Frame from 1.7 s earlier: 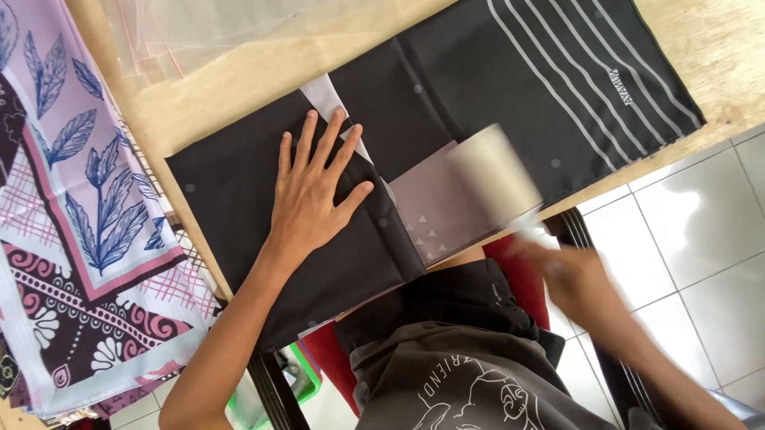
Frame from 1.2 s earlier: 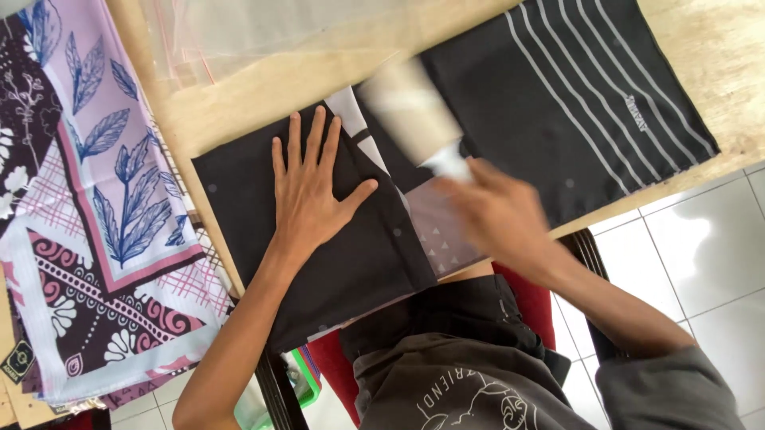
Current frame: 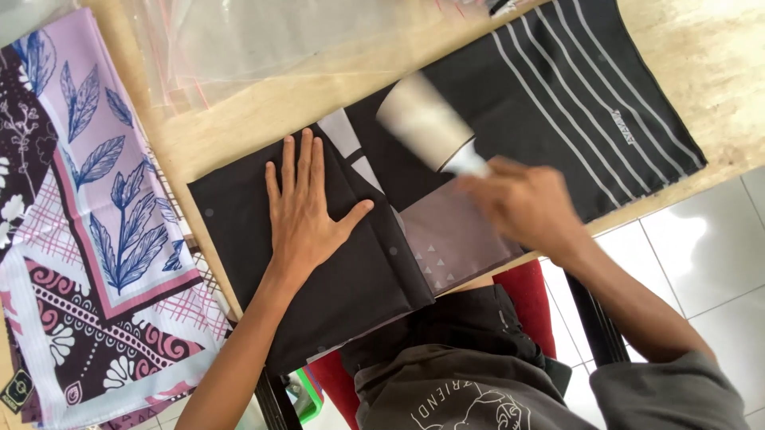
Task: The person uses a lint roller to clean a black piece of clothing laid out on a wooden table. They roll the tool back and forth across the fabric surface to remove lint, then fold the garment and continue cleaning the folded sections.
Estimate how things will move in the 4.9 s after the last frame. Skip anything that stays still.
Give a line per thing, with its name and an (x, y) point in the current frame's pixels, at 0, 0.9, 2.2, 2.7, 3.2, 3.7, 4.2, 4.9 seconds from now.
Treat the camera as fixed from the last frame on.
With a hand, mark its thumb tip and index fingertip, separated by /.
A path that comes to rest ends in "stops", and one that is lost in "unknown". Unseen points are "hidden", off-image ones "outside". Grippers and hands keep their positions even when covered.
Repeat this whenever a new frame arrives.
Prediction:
white lint roller: (432, 129) (642, 92) (678, 159) (505, 219) (457, 246) (495, 152) (514, 75) (590, 36)
right hand: (480, 190)/(465, 192) (645, 164)/(625, 151) (667, 231)/(642, 221) (531, 287)/(503, 282) (487, 309)/(468, 296) (542, 257)/(497, 225) (523, 130)/(509, 132) (585, 93)/(573, 101)

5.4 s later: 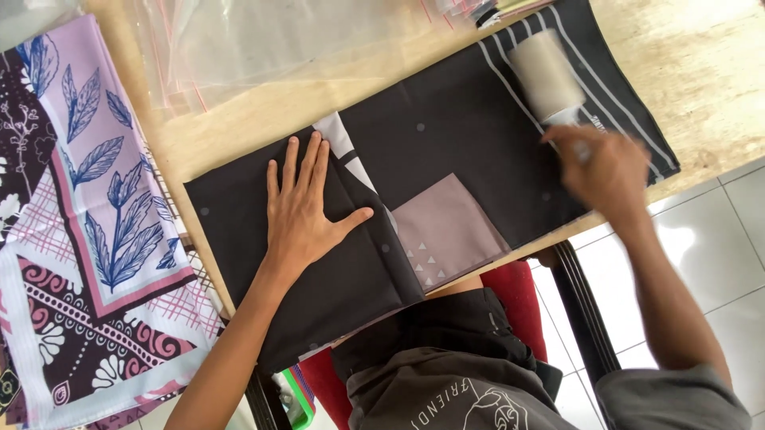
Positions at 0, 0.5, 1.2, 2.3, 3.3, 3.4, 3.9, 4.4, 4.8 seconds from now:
white lint roller: (551, 86) (513, 141) (376, 170) (524, 173) (451, 148) (396, 122) (318, 131) (310, 85) (351, 234)
left hand: (372, 210)/(324, 141) (371, 208)/(324, 140) (370, 211)/(325, 144) (371, 209)/(322, 140) (294, 291)/(241, 260) (296, 310)/(243, 277) (340, 312)/(331, 272) (397, 314)/(397, 278) (325, 161)/(334, 131)
right hand: (572, 136)/(546, 137) (538, 192)/(526, 194) (412, 210)/(399, 210) (546, 249)/(518, 232) (467, 227)/(482, 187) (422, 187)/(424, 169) (367, 141)/(359, 125) (357, 102)/(358, 85) (396, 241)/(385, 214)

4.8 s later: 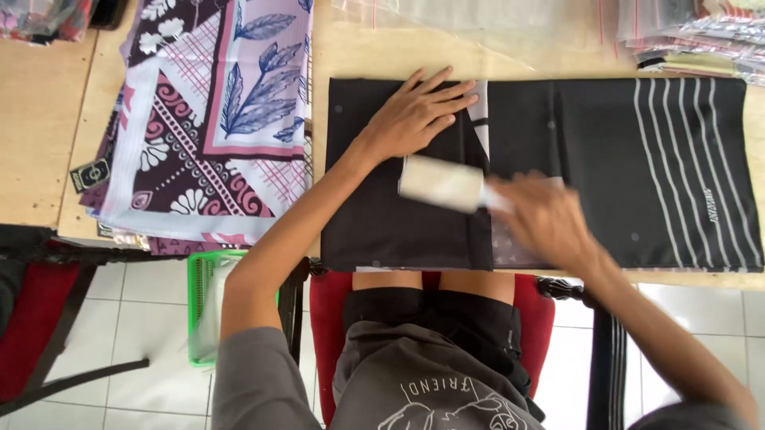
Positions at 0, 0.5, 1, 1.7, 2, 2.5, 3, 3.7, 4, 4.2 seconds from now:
white lint roller: (453, 188) (433, 218) (436, 243) (471, 213) (473, 238) (471, 250) (490, 262) (493, 211) (476, 152) (470, 106)
left hand: (455, 118)/(478, 97) (455, 116)/(478, 95) (455, 116)/(478, 98) (455, 117)/(477, 95) (455, 117)/(476, 94) (455, 118)/(477, 95) (454, 116)/(478, 92) (456, 120)/(478, 92) (487, 285)/(513, 236) (485, 283)/(511, 242)
right hand: (493, 210)/(490, 184) (477, 242)/(469, 210) (483, 253)/(474, 235) (521, 240)/(515, 209) (520, 255)/(505, 234) (518, 259)/(497, 237) (541, 270)/(515, 246) (543, 227)/(522, 202) (522, 171)/(508, 143) (506, 123)/(504, 107)

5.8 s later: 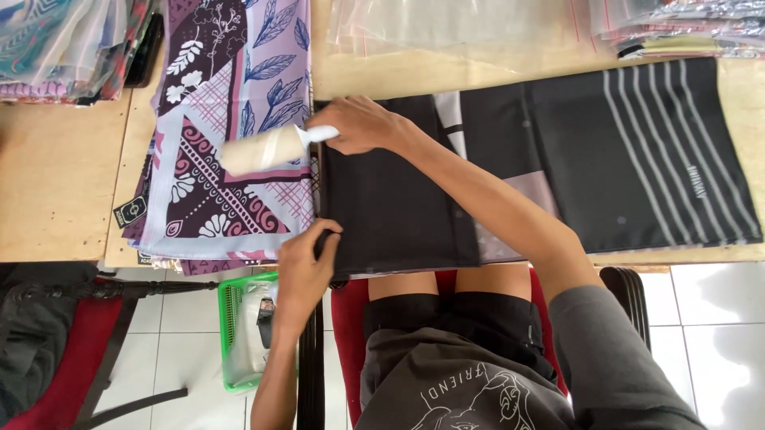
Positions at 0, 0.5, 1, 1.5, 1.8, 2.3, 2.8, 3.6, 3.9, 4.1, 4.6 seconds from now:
white lint roller: (274, 148) (201, 54) (440, 15) (495, 23) (523, 66) (523, 76) (526, 70) (424, 102) (425, 81) (429, 57) (456, 196)
black cloth with white stripes: (532, 167) (463, 178) (522, 180) (530, 166) stops
left hand: (336, 238)/(342, 234) (268, 226)/(284, 224) (400, 202)/(414, 204) (503, 220)/(526, 209) (553, 220)/(588, 215) (566, 232)/(583, 233) (561, 285)/(593, 249) (493, 273)/(523, 234) (492, 273)/(524, 233) (500, 288)/(522, 230) (464, 105)/(479, 105)
right hand: (328, 140)/(312, 139) (292, 83)/(270, 83) (420, 28)/(415, 34) (510, 61)/(531, 71) (552, 110)/(572, 111) (555, 112)/(564, 114) (547, 107)/(556, 99) (459, 115)/(454, 101) (455, 92)/(457, 79) (466, 76)/(464, 62) (499, 208)/(491, 188)

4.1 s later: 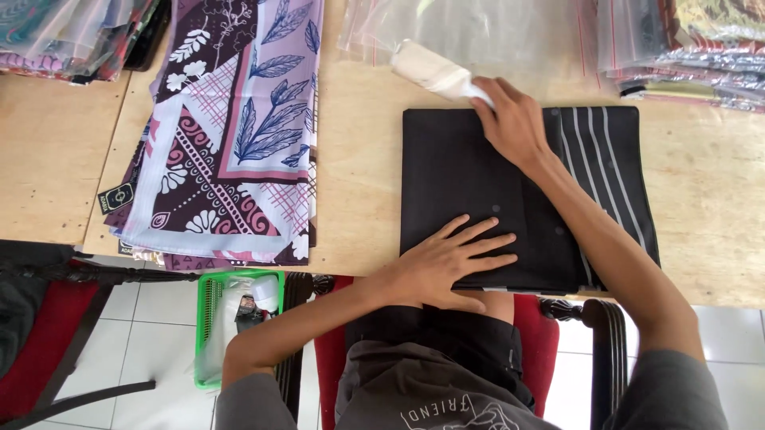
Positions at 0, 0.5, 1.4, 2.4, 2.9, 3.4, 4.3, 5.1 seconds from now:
white lint roller: (440, 74) (453, 215) (554, 222) (565, 93) (551, 84) (540, 119) (512, 213) (519, 193)
left hand: (489, 313)/(516, 257) (470, 126)/(485, 127) (527, 134)/(554, 123) (540, 312)/(586, 277) (537, 302)/(586, 278) (535, 305)/(587, 280) (531, 301)/(587, 280) (529, 314)/(587, 281)
right hand: (475, 97)/(474, 83) (495, 232)/(489, 211) (613, 251)/(593, 218) (601, 116)/(596, 98) (586, 107)/(584, 88) (579, 141)/(575, 129) (558, 212)/(545, 203) (575, 194)/(552, 178)

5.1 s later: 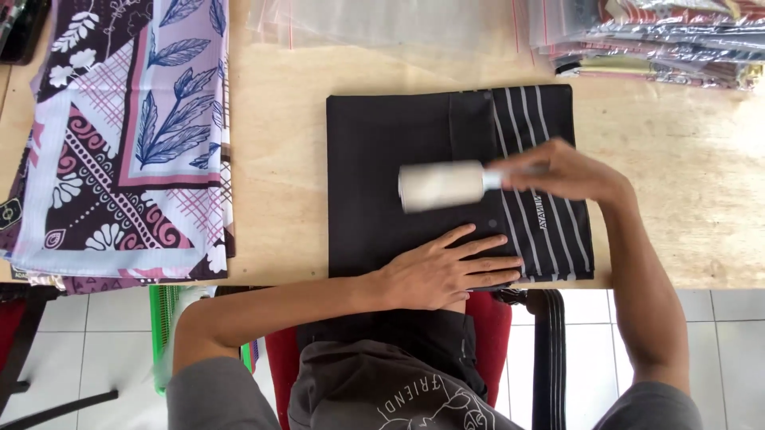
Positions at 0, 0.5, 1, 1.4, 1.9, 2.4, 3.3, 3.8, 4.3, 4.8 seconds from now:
white lint roller: (453, 184) (434, 130) (447, 100) (425, 131) (447, 159) (451, 149) (466, 190) (478, 147) (476, 143) (471, 190)
left hand: (466, 310)/(518, 276) (464, 293)/(518, 275) (463, 290)/(517, 272) (462, 300)/(515, 276) outside outside/(500, 409) (366, 364)/(331, 333) (439, 280)/(481, 266) (424, 267)/(483, 268) (422, 269)/(482, 270)
right hand: (507, 184)/(486, 166) (478, 146)/(473, 130) (484, 131)/(478, 110) (468, 158)/(464, 140) (501, 172)/(486, 149) (503, 160)/(488, 140) (521, 187)/(499, 172) (535, 160)/(519, 140) (533, 162)/(519, 138) (529, 188)/(504, 178)

